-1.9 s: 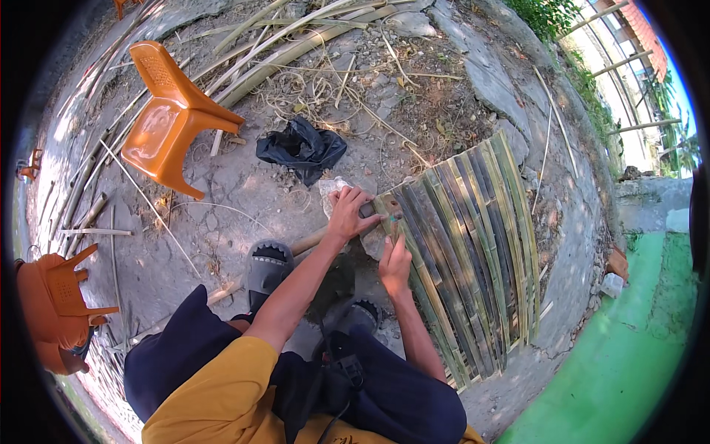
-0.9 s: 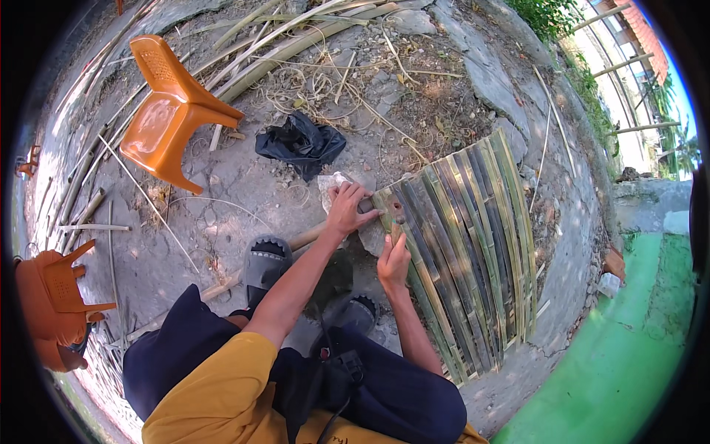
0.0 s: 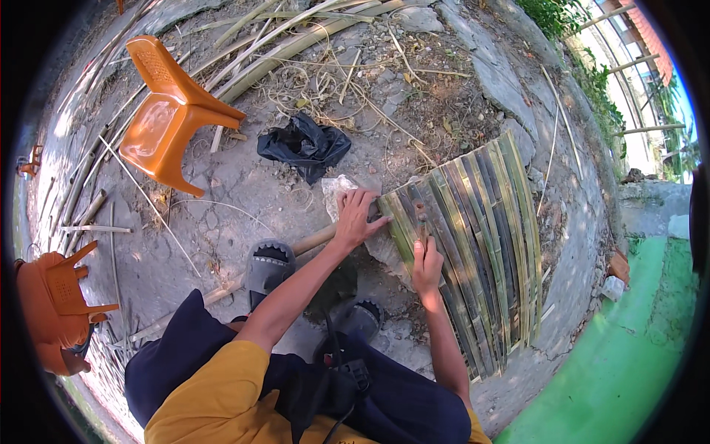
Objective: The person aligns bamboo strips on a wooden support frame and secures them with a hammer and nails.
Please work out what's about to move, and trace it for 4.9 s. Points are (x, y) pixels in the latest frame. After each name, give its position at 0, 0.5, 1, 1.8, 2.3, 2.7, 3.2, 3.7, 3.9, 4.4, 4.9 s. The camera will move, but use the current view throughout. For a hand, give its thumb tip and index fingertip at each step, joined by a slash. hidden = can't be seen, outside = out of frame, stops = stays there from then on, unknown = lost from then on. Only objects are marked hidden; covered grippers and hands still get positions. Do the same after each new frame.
hammer with teal grip: (424, 239) (400, 266) (416, 256) (422, 232) (426, 219) (426, 210) (418, 219) (424, 222) (435, 213) (406, 253) (397, 238)
left hand: (388, 216)/(376, 190) (378, 206)/(380, 194) (352, 210)/(342, 196) (350, 212)/(347, 195) (350, 215)/(368, 197) (348, 215)/(369, 198) (348, 215)/(369, 197) (348, 215)/(368, 197) (348, 215)/(369, 196) (356, 207)/(359, 191) (373, 202)/(372, 195)
right hand: (419, 239)/(420, 241) (404, 255)/(391, 257) (411, 252)/(415, 246) (412, 238)/(416, 229) (414, 225)/(418, 217) (413, 217)/(419, 210) (408, 223)/(414, 216) (415, 225)/(421, 218) (422, 220)/(428, 214) (408, 252)/(409, 249) (393, 240)/(394, 238)

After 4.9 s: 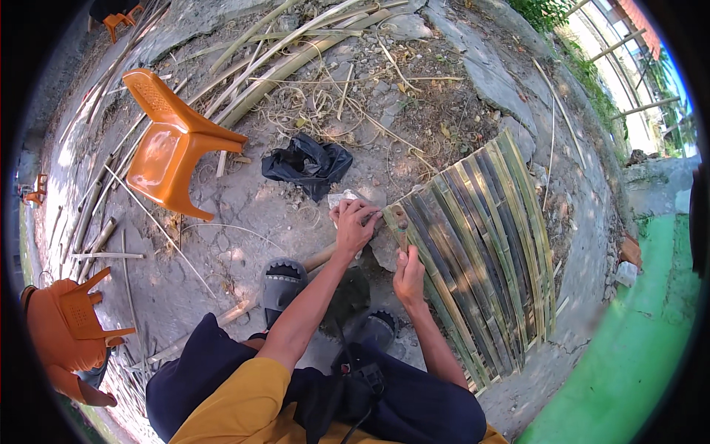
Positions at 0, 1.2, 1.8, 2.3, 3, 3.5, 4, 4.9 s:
hammer with teal grip: (405, 246) (421, 251) (407, 257) (442, 263) (441, 213) (433, 231) (435, 240) (408, 248)
left hand: (378, 213)/(377, 207) (378, 212)/(376, 207) (379, 212)/(377, 207) (350, 221)/(336, 205) (351, 222)/(335, 206) (350, 223)/(337, 207) (354, 224)/(342, 206) (395, 234)/(385, 201)
right hand: (401, 249)/(402, 247) (404, 243)/(410, 236) (404, 262)/(403, 265) (435, 264)/(439, 254) (436, 222)/(437, 213) (429, 234)/(432, 225) (427, 246)/(431, 238) (408, 251)/(409, 255)

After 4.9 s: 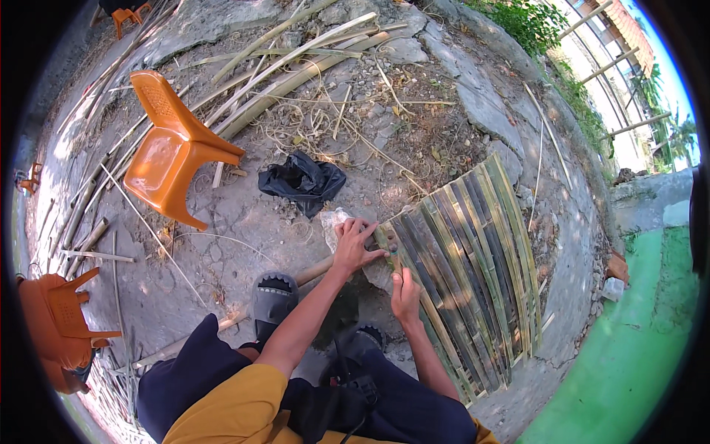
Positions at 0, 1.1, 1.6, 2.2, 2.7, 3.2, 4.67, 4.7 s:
hammer with teal grip: (397, 266) (400, 266) (417, 268) (418, 264) (410, 254) (396, 274) (403, 277) (406, 282)
right hand: (397, 269)/(398, 273) (396, 265)/(403, 266) (417, 270)/(421, 265) (411, 266)/(415, 259) (406, 253)/(409, 251) (388, 273)/(391, 269) (391, 278)/(393, 274) (391, 280)/(393, 275)

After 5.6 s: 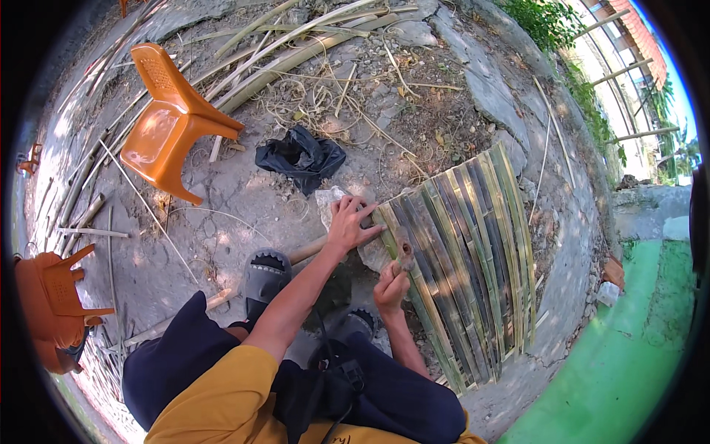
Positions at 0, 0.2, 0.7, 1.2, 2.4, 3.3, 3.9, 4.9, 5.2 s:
hammer with teal grip: (399, 265) (382, 246) (397, 251) (385, 244) (400, 242) (394, 232) (394, 249) (378, 375) (378, 375)
left hand: (379, 225)/(374, 201) (378, 224)/(373, 200) (376, 225)/(372, 200) (379, 225)/(375, 199) (377, 225)/(373, 199) (377, 224)/(365, 183) (371, 219)/(363, 188) (358, 216)/(367, 200) (357, 219)/(368, 202)
right hand: (383, 258)/(389, 250) (376, 252)/(384, 245) (384, 251)/(387, 244) (383, 251)/(390, 245) (390, 242)/(397, 237) (386, 236)/(393, 234) (388, 253)/(391, 254) (418, 381)/(427, 383) (420, 379)/(428, 379)

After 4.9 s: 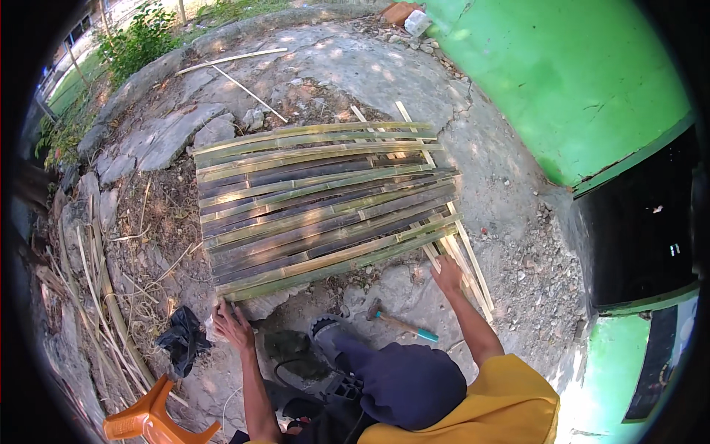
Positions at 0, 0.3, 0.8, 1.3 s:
thin dark bamboo strip: (430, 253) (432, 251) (482, 317) (556, 247)
left hand: (235, 307)/(221, 297) (237, 308)/(223, 297) (241, 307)/(227, 296) (233, 266)/(225, 258)
right hand: (432, 265)/(437, 255) (432, 260)/(436, 252) (510, 375)/(513, 373) (535, 335)/(534, 334)

